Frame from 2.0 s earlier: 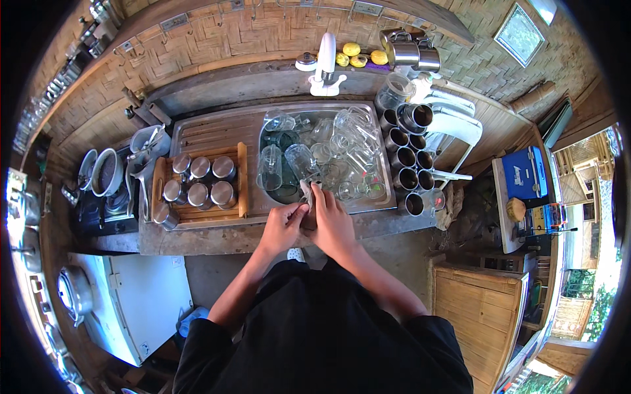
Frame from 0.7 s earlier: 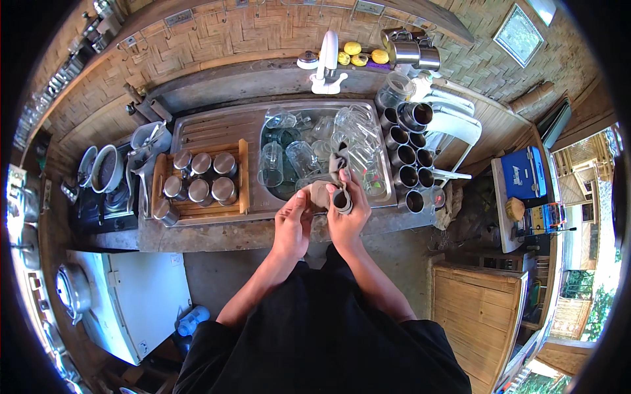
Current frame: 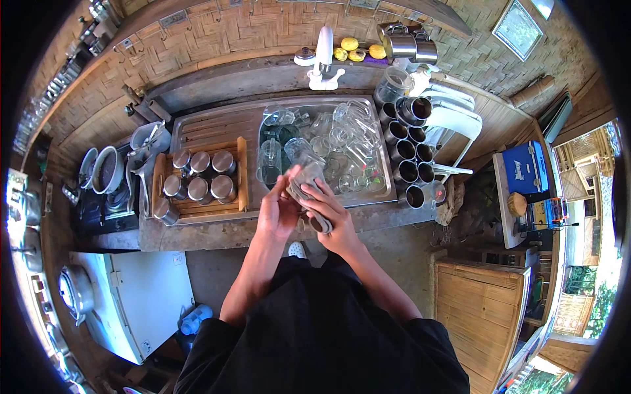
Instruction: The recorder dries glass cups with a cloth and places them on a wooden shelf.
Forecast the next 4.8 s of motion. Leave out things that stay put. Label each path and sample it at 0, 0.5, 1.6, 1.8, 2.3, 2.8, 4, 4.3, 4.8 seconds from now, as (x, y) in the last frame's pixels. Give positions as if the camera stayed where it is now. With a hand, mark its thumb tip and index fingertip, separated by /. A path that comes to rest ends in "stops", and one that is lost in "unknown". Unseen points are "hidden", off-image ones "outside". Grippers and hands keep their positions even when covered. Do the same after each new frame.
grey-brown drying cloth: (310, 195) (337, 179) (312, 217) (310, 218) (314, 211) stops
clear glass mug: (299, 191) (321, 176) (294, 194) (293, 194) (302, 169) (289, 107) hidden hidden hidden
left hand: (279, 177)/(291, 172) (296, 189)/(308, 182) (274, 198)/(285, 197) (275, 200)/(286, 201) (297, 193)/(299, 193) (297, 136)/(267, 101) unknown
right hand: (311, 215)/(305, 197) (354, 173)/(329, 162) (309, 227)/(322, 196) (310, 227)/(322, 195) (308, 180)/(320, 147) (291, 124)/(300, 83) unknown

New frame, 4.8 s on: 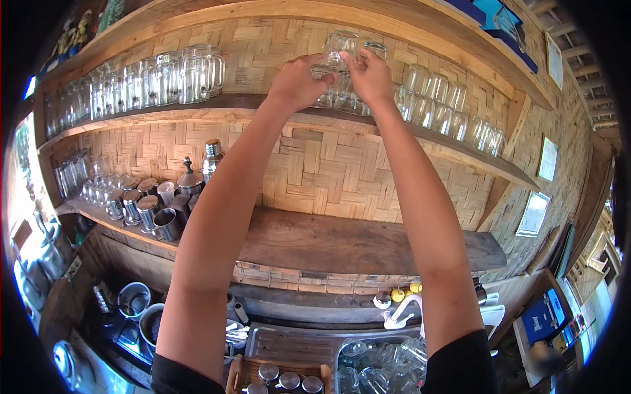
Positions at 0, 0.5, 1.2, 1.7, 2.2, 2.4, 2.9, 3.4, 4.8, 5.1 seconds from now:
clear glass mug: (355, 350) (355, 350) (355, 350) (355, 350) (357, 348) (362, 343) (380, 367) outside outside outside
left hand: (336, 78)/(320, 58) (331, 66)/(309, 45) (378, 360)/(384, 345) outside outside outside outside outside unknown
right hand: (338, 55)/(359, 53) (373, 85)/(387, 62) (461, 364)/(469, 351) outside (359, 349)/(355, 347) (369, 342)/(366, 341) (390, 361)/(387, 366) outside outside outside

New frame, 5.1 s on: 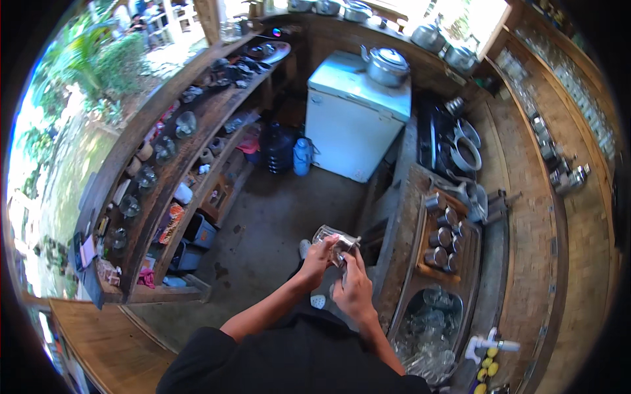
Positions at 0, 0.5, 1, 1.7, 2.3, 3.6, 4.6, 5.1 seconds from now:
grey-brown drying cloth: (342, 256) (381, 276) (381, 325) (408, 297) (425, 264) (424, 275) (408, 323) (402, 314)
clear glass mug: (333, 243) (397, 260) (414, 289) (432, 289) (457, 223) (458, 262) (447, 300) (445, 313)
left hand: (331, 237)/(340, 243) (397, 254)/(399, 258) (419, 289)/(416, 283) (428, 299)/(426, 283) (446, 229)/(449, 236) (457, 266)/(447, 272) (448, 293)/(442, 300) (449, 306)/(439, 310)
right hand: (341, 278)/(345, 253) (369, 293)/(385, 264) (394, 313)/(393, 289) (387, 295)/(406, 283) (430, 266)/(418, 257) (418, 275)/(436, 267) (410, 326)/(417, 314) (407, 319)/(431, 307)

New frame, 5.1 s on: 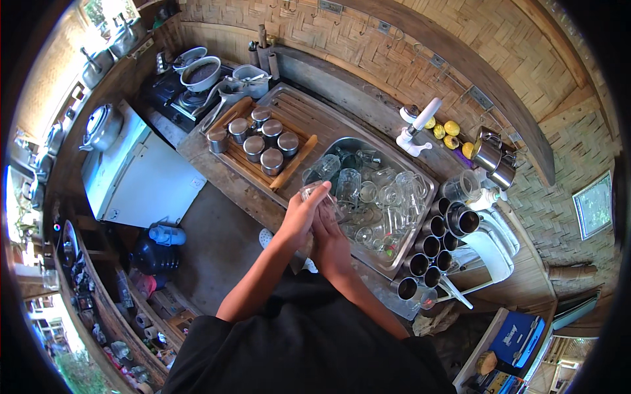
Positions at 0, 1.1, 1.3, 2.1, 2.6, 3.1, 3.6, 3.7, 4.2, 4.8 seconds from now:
grey-brown drying cloth: (308, 241) (332, 249) (330, 251) (328, 251) (318, 231) (322, 236) (302, 231) (300, 236) (329, 239) (322, 223)
clear glass mug: (321, 201) (327, 206) (329, 209) (314, 215) (313, 208) (302, 206) (303, 209) (307, 210) (280, 201) (309, 215)
left hand: (322, 184)/(327, 191) (330, 205)/(330, 185) (332, 215)/(332, 188) (315, 196)/(308, 171) (312, 193)/(308, 177) (287, 183)/(283, 169) (300, 192)/(299, 181) (308, 196)/(305, 185) (274, 178)/(275, 175) (305, 193)/(316, 200)
right hand: (317, 235)/(314, 205) (336, 233)/(323, 217) (321, 237)/(324, 214) (325, 242)/(320, 223) (307, 236)/(315, 204) (329, 225)/(320, 214) (305, 247)/(296, 217) (302, 244)/(301, 215) (341, 228)/(333, 215) (326, 230)/(325, 201)

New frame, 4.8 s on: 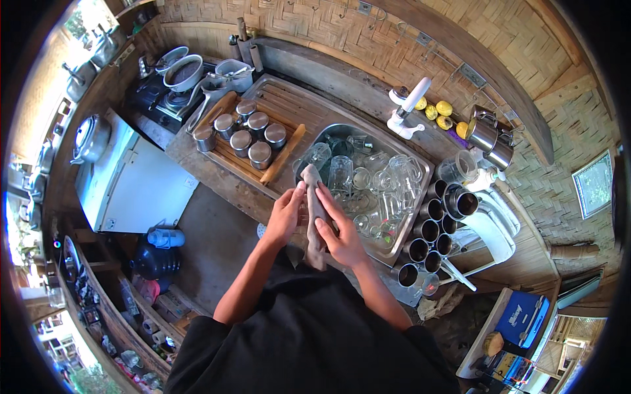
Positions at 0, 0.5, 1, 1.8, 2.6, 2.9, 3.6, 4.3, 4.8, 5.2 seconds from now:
grey-brown drying cloth: (315, 215) (302, 197) (302, 202) (333, 195) (325, 195) (312, 208) (326, 214) (330, 215) (319, 215) (312, 227)
clear glass mug: (303, 207) (302, 209) (304, 207) (308, 203) (310, 197) (301, 204) (318, 215) (334, 226) (326, 220) (321, 220)
left hand: (297, 184)/(309, 191) (297, 188)/(313, 184) (288, 185)/(309, 186) (284, 182)/(303, 176) (303, 173)/(300, 170) (302, 176)/(299, 176) (319, 189)/(327, 194) (318, 196)/(318, 190) (314, 194)/(329, 203) (315, 186)/(333, 192)
right hand: (320, 222)/(317, 192) (307, 218)/(304, 192) (306, 210)/(303, 187) (350, 199)/(344, 181) (334, 197)/(336, 178) (329, 207)/(327, 187) (331, 211)/(341, 188) (331, 228)/(347, 192) (330, 229)/(340, 192) (330, 233)/(337, 195)

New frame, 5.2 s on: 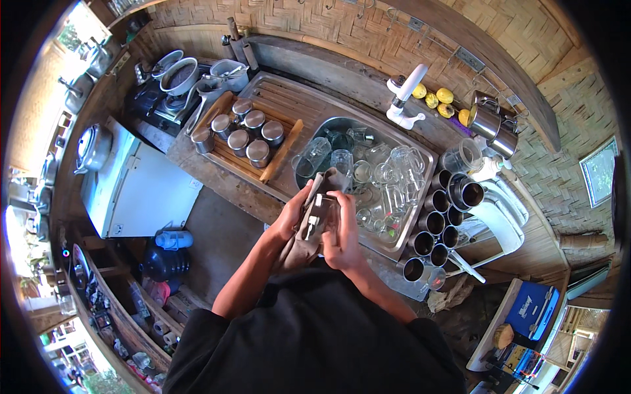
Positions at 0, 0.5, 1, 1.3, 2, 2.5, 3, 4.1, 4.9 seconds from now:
grey-brown drying cloth: (311, 225) (322, 221) (309, 196) (293, 175) (322, 185) (289, 189) (324, 199) (330, 194) (302, 190)
clear glass mug: (319, 217) (325, 208) (313, 192) (306, 198) (313, 198) (317, 211) (327, 214) (328, 210) (329, 199)
left hand: (312, 183)/(331, 188) (313, 187)/(334, 195) (293, 178)/(319, 177) (279, 183)/(306, 176) (291, 183)/(323, 181) (275, 175)/(302, 170) (312, 185)/(326, 180) (321, 194)/(324, 186) (288, 180)/(307, 168)
right hand: (329, 230)/(334, 191) (339, 212)/(339, 190) (327, 211)/(339, 187) (315, 220)/(319, 198) (346, 198)/(320, 194) (345, 205)/(327, 209) (328, 217)/(328, 219) (341, 204)/(329, 214) (344, 211)/(332, 205)

